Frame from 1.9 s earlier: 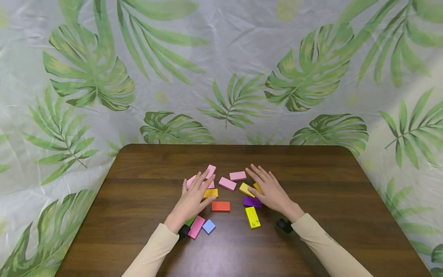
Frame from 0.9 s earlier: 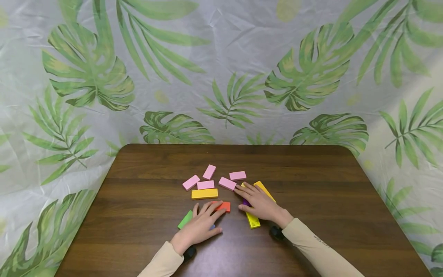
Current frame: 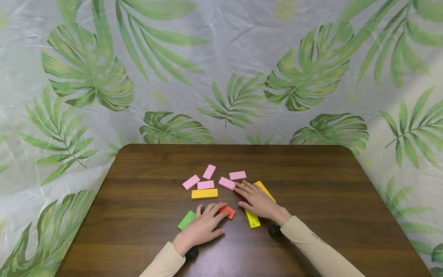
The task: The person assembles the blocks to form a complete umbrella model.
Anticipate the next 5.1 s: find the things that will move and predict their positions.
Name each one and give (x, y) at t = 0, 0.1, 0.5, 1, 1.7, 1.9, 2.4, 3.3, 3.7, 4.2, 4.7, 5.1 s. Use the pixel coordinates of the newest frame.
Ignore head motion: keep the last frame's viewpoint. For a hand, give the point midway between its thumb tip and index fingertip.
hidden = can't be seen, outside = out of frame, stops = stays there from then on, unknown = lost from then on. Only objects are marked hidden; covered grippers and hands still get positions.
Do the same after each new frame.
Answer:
light pink block: (227, 184) (227, 184) (229, 187) (229, 188) (230, 194) (231, 195) (231, 196) (231, 196) (231, 196) (231, 196) (231, 196) hidden
right hand: (239, 196) (239, 196) (239, 199) (240, 199) (240, 203) (240, 205) (241, 203) (238, 183) (238, 184) (238, 186) (236, 187) (236, 189)

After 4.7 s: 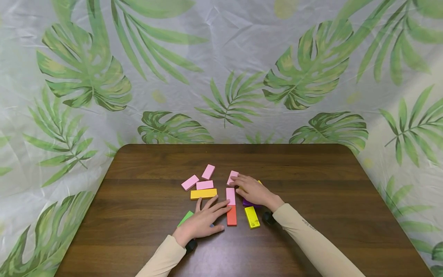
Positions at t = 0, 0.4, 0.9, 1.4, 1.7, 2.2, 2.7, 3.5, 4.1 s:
right hand: (236, 187) (235, 189) (235, 190) (235, 191) (235, 192) (238, 191) (250, 188) (262, 191) (260, 186)

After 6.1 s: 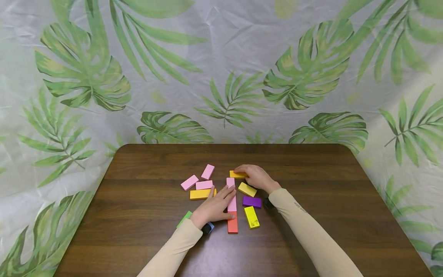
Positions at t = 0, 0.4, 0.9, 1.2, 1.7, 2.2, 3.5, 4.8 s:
long orange-yellow block: (202, 194) (202, 194) (202, 194) (202, 194) (202, 194) (202, 194) (206, 195) (214, 181)

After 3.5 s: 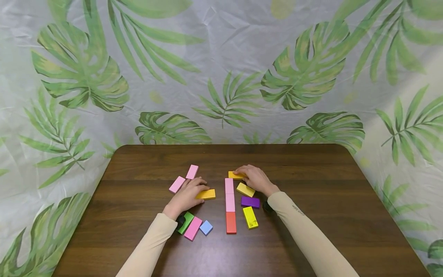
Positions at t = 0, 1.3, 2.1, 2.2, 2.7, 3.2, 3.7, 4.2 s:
long orange-yellow block: (204, 195) (212, 181) (218, 173) (218, 173) (220, 175) (220, 174) (216, 174) (216, 174)
left hand: (210, 194) (218, 179) (223, 171) (224, 171) (225, 174) (227, 178) (229, 181) (233, 186)

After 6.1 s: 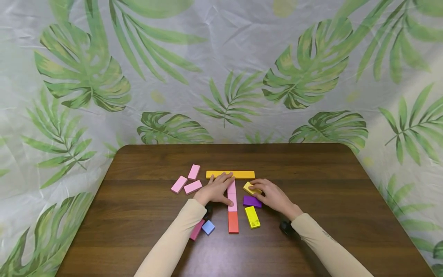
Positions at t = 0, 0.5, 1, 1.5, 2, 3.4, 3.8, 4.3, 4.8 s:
pale yellow block: (252, 189) (258, 189) (262, 178) (260, 171) stops
right hand: (253, 191) (259, 190) (263, 178) (262, 171) stops

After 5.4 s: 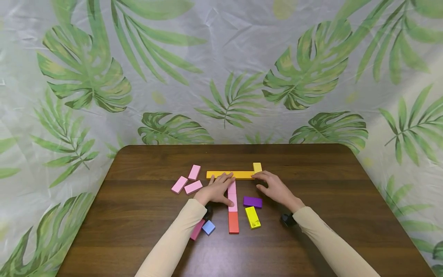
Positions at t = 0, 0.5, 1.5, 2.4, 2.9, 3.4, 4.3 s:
purple block: (253, 202) (253, 202) (253, 201) (256, 178) (256, 169) (256, 164) (251, 157)
right hand: (257, 181) (253, 194) (254, 200) (257, 177) (257, 169) (257, 164) (253, 157)

